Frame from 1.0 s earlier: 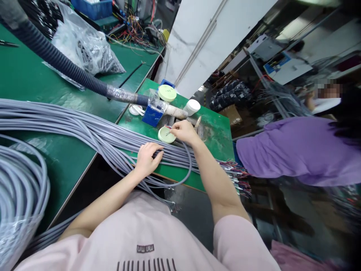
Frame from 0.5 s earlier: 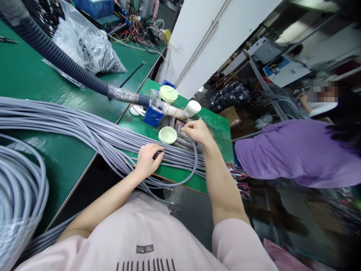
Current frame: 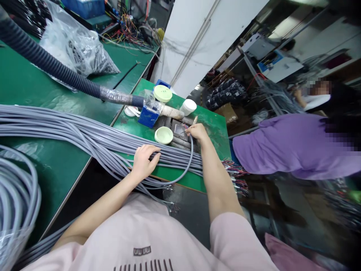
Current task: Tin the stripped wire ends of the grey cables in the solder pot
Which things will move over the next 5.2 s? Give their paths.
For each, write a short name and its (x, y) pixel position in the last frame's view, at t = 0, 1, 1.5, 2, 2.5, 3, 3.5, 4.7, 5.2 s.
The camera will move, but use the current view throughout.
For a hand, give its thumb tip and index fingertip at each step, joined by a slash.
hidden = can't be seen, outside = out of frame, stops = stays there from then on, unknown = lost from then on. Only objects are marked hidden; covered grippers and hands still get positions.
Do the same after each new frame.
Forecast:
grey cable with stripped wire ends: (187, 169) (187, 200) (186, 205) (184, 207) (178, 209) (179, 208) (189, 209) (210, 158) (215, 168)
left hand: (159, 153)/(160, 151) (176, 157)/(173, 156) (181, 169)/(180, 162) (189, 184)/(184, 188) (181, 189)/(180, 188) (178, 181)/(177, 181) (177, 168)/(177, 169) (147, 156)/(150, 154) (161, 150)/(159, 144)
right hand: (185, 131)/(185, 133) (178, 157)/(176, 162) (184, 176)/(182, 160) (185, 168)/(184, 171) (184, 164)/(180, 170) (187, 169)/(185, 175) (180, 175)/(177, 168) (186, 125)/(180, 126) (186, 132)/(178, 134)

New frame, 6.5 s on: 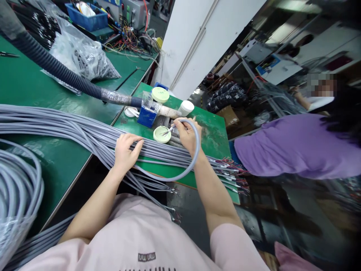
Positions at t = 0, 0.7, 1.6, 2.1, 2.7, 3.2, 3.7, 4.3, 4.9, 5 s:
grey cable with stripped wire ends: (194, 161) (192, 163) (192, 160) (184, 157) (183, 159) (199, 154) (193, 148) (206, 162) (188, 207) (187, 205)
left hand: (143, 141)/(143, 139) (159, 140)/(157, 138) (151, 141)/(151, 136) (143, 146)/(144, 145) (144, 146)/(144, 146) (140, 146)/(141, 145) (141, 146)/(141, 145) (142, 146)/(142, 145) (179, 173)/(179, 177) (180, 174)/(179, 179)
right hand: (175, 121)/(172, 124) (173, 120)/(169, 126) (175, 119)/(171, 125) (164, 121)/(162, 125) (162, 122)/(161, 126) (187, 118)/(183, 120) (190, 118)/(187, 121) (193, 129)/(189, 127) (187, 191)/(181, 188) (188, 191)/(181, 186)

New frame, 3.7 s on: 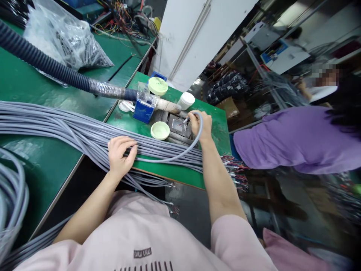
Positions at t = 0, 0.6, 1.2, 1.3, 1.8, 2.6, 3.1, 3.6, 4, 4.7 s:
grey cable with stripped wire ends: (193, 145) (207, 163) (186, 218) (186, 215) (179, 219) (174, 200) (175, 197) (181, 215) (179, 203) hidden
grey cable with stripped wire ends: hidden hidden (146, 164) (146, 164) (146, 164) (146, 164) (146, 164) (146, 164) (195, 177) (186, 222)
left hand: (136, 145)/(136, 144) (137, 146)/(137, 144) (178, 177)/(178, 180) (178, 178)/(177, 181) (176, 177)/(173, 183) (170, 177)/(169, 183) (165, 174)/(166, 183) (172, 174)/(173, 169) (177, 174)/(176, 173) (179, 175)/(172, 178)
right hand: (189, 113)/(186, 116) (193, 126)/(189, 123) (186, 194)/(179, 193) (186, 193)/(179, 191) (176, 189)/(175, 180) (168, 188)/(169, 199) (167, 188)/(165, 195) (194, 204)/(201, 219) (206, 183)/(195, 174) (172, 195)/(168, 198)

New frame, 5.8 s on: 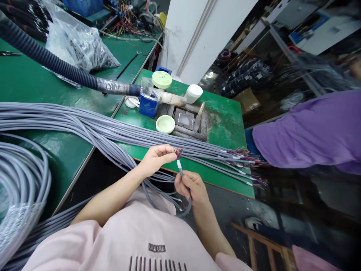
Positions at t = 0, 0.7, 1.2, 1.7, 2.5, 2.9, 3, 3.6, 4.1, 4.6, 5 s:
grey cable with stripped wire ends: (189, 208) (187, 203) (186, 202) (189, 183) (187, 192) (191, 190) (192, 189) (195, 170) (192, 166) (195, 162) (198, 159)
left hand: (178, 156)/(176, 157) (180, 157)/(175, 160) (180, 156)/(177, 159) (186, 161)/(181, 161) (178, 155)/(178, 156) (172, 150)/(171, 153) (173, 149)/(171, 153) (158, 147)/(158, 147) stops
right hand: (183, 175)/(176, 182) (182, 176)/(175, 182) (180, 174)/(174, 177) (182, 163)/(180, 151) (183, 158)/(179, 151) (179, 152)/(174, 153) (177, 149)/(172, 150) (172, 118)/(173, 123) (165, 121)/(168, 124) (175, 115)/(176, 117) (188, 116)/(189, 118)

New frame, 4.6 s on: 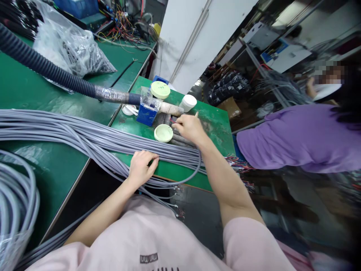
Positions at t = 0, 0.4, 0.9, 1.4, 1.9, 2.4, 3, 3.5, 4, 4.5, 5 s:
grey cable with stripped wire ends: (195, 172) (196, 168) (194, 167) (196, 167) (196, 166) (192, 197) (190, 204) (188, 200) (187, 200) (190, 203) (219, 197)
left hand: (158, 158)/(159, 159) (158, 159)/(159, 159) (159, 158)/(159, 159) (159, 159)/(160, 160) (158, 158)/(159, 159) (173, 161)/(170, 150) (175, 160)/(179, 165) (180, 167)/(180, 167) (180, 166)/(179, 165) (171, 158)/(172, 158) (175, 168)/(177, 164)
right hand: (173, 124)/(174, 127) (185, 125)/(185, 127) (184, 126)/(184, 127) (185, 124)/(186, 126) (185, 125)/(186, 128) (174, 152)/(174, 160) (177, 175)/(173, 183) (177, 163)/(177, 164) (172, 157)/(174, 161) (187, 168)/(179, 163) (197, 153)/(188, 147)

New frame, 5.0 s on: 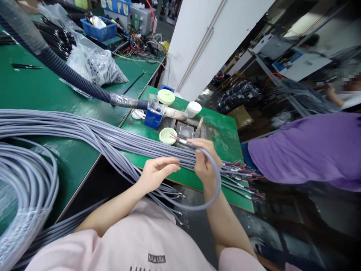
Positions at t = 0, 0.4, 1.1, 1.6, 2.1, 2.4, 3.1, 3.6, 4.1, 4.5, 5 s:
grey cable with stripped wire ends: (217, 191) (202, 162) (190, 159) (201, 152) (195, 153) (204, 157) (190, 207) (186, 217) (186, 217) (182, 216) (180, 215)
left hand: (176, 164)/(179, 162) (156, 157)/(159, 155) (156, 158)/(159, 156) (155, 157)/(158, 154) (157, 158)/(160, 155) (157, 158)/(159, 155) (175, 168)/(172, 181) (175, 173)/(173, 174) (170, 169)/(165, 171) (168, 168)/(165, 168) (168, 165)/(165, 166)
right hand: (197, 151)/(189, 145) (183, 123)/(179, 124) (167, 122)/(165, 125) (198, 119)/(195, 120) (194, 121)/(192, 122) (196, 122)/(193, 123) (183, 181)/(176, 178) (175, 181)/(170, 193) (176, 181)/(171, 192) (172, 181)/(168, 191) (168, 182)/(166, 193)

